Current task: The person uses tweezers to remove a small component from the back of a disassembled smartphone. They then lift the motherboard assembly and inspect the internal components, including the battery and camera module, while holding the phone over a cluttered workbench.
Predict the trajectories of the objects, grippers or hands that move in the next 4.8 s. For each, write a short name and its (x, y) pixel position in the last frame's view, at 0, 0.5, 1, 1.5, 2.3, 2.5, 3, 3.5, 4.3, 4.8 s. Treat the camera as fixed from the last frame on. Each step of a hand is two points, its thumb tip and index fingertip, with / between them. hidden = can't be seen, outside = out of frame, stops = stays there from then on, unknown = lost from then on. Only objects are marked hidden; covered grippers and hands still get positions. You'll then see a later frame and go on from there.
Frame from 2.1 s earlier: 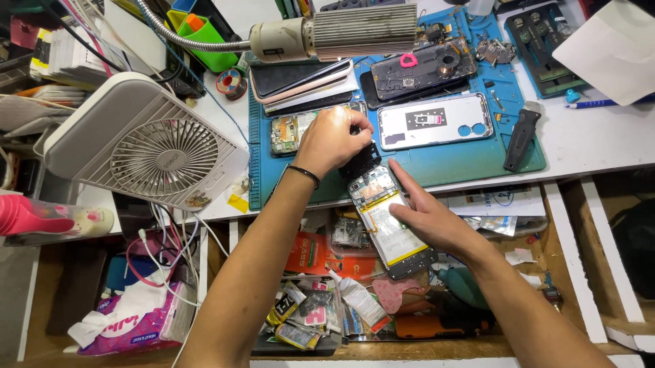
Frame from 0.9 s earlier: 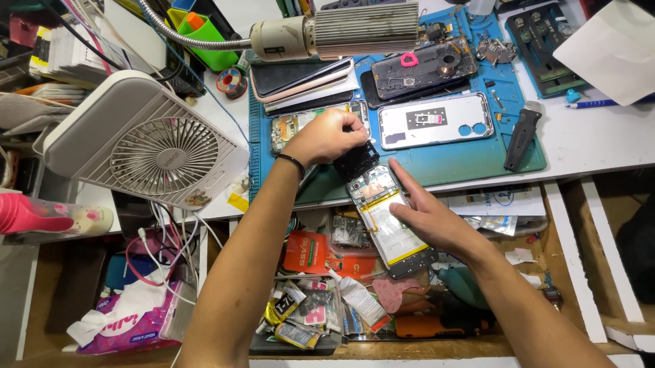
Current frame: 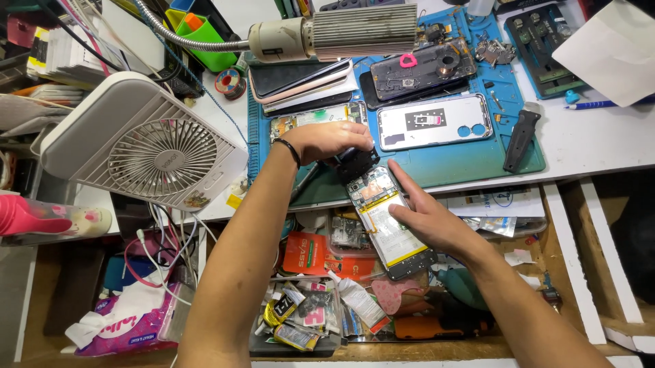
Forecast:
left hand: (374, 140)/(364, 145) (364, 143)/(363, 143) (366, 141)/(369, 140) (357, 145)/(353, 133) (350, 155)/(349, 151) (350, 155)/(349, 153) (358, 153)/(350, 151) (361, 155)/(346, 156) (358, 168)/(353, 152) (352, 164)/(350, 153)

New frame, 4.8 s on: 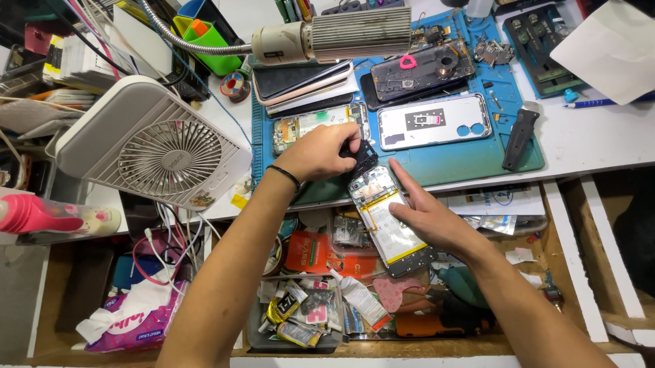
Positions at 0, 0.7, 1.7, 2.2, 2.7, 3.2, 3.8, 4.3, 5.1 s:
left hand: (353, 163)/(350, 153) (360, 165)/(346, 167) (359, 159)/(350, 162) (350, 149)/(345, 146) (347, 155)/(348, 146) (351, 143)/(358, 137) (352, 132)/(364, 130) (360, 137)/(361, 139) (367, 137)/(364, 142)

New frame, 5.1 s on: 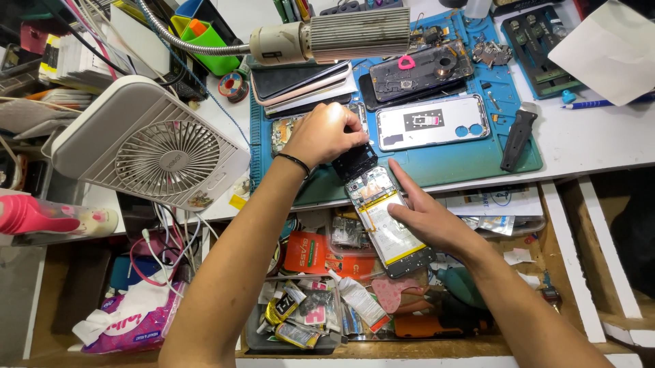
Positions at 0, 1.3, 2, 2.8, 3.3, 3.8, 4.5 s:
black motherboard cover plate: (354, 160) (354, 161) (355, 161) (357, 170) (370, 190) hidden hidden
left hand: (365, 137)/(362, 143) (364, 139)/(367, 140) (368, 143)/(374, 140) (380, 161)/(365, 164) (392, 185)/(383, 181) (386, 188)/(377, 194) (390, 170)/(382, 188)

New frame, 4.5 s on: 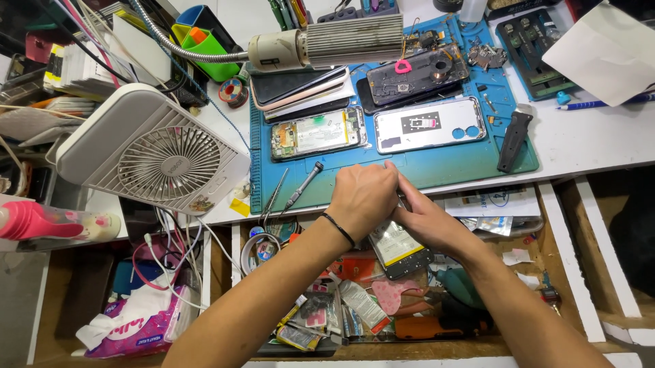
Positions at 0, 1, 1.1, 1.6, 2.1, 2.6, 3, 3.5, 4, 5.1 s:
opened smartphone with yellow-edged battery: (387, 226) (386, 222) (388, 223) (388, 221) (418, 193) (430, 182) (423, 185) (426, 182) (406, 194) (427, 172)
black motherboard cover plate: hidden (370, 187) (370, 188) (370, 191) (406, 158) (423, 145) (416, 148) (420, 144) (396, 159) (429, 134)
left hand: (389, 173)/(382, 191) (370, 172)/(367, 180) (365, 169)/(363, 176) (323, 171)/(321, 178) (323, 177)/(322, 187) (321, 183)/(324, 164) (350, 209)/(338, 170) (381, 203)/(363, 162) (377, 205)/(355, 167) (352, 196)/(342, 170)
right hand: (392, 213)/(391, 159) (388, 214)/(384, 163) (393, 209)/(391, 162) (396, 207)/(394, 155) (427, 188)/(435, 133) (448, 173)/(457, 123) (442, 181)/(452, 125) (443, 181)/(458, 120) (423, 187)/(436, 119) (442, 184)/(467, 117)

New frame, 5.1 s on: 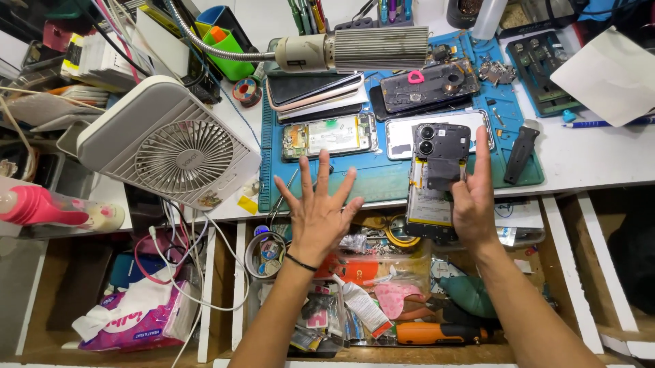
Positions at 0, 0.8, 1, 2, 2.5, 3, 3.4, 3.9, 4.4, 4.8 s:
opened smartphone with yellow-edged battery: (438, 181) (403, 204) (396, 214) (380, 249) (401, 219) (405, 207) (402, 220) (393, 227) stops
black motherboard cover plate: (442, 144) (400, 169) (390, 181) (335, 190) (384, 149) (406, 139) (408, 152) (395, 160) (394, 162) (399, 159)
left hand: (362, 199)/(352, 174) (389, 218)/(363, 166) (404, 235)/(391, 203) (313, 175)/(319, 176) (326, 178)/(363, 179) (385, 223)/(389, 193) (378, 215)/(366, 176) (405, 242)/(408, 203) (394, 225)/(399, 206) (395, 225)/(401, 205)
right hand: (452, 193)/(481, 130) (418, 207)/(432, 146) (412, 209)/(425, 150) (385, 230)/(391, 172) (417, 215)/(439, 163) (419, 205)/(435, 169) (407, 207)/(396, 209) (394, 215)/(391, 222) (393, 219)/(386, 217) (398, 217)/(387, 204)

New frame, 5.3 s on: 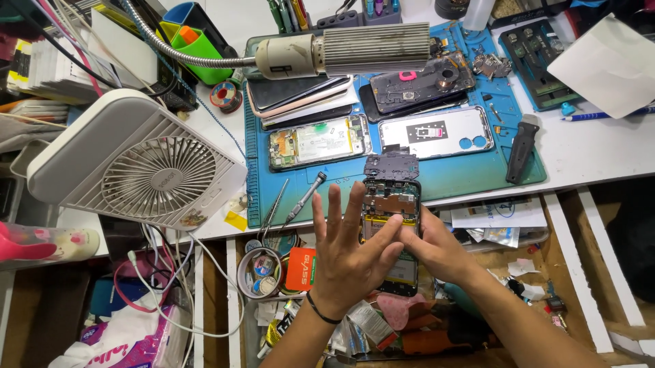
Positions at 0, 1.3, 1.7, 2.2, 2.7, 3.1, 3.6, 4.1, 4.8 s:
opened smartphone with yellow-edged battery: (391, 238) (400, 235) (398, 234) (398, 235) (403, 233) (394, 243) (397, 244) (386, 237) (381, 242)
black motherboard cover plate: (392, 166) (401, 160) (403, 161) (400, 161) (410, 163) (393, 176) (395, 178) (385, 173) (376, 178)
left hand: (401, 244)/(403, 217) (360, 228)/(360, 223) (390, 228)/(395, 213) (376, 230)/(372, 217) (380, 231)/(371, 190) (384, 227)/(383, 208) (387, 226)/(386, 213) (378, 219)/(379, 208) (388, 227)/(379, 214)
right hand: (396, 226)/(383, 213) (403, 223)/(395, 217) (401, 225)/(389, 209) (400, 224)/(388, 209) (398, 218)/(400, 212) (383, 228)/(384, 225) (383, 231)/(386, 227) (382, 228)/(382, 221) (390, 226)/(375, 210)

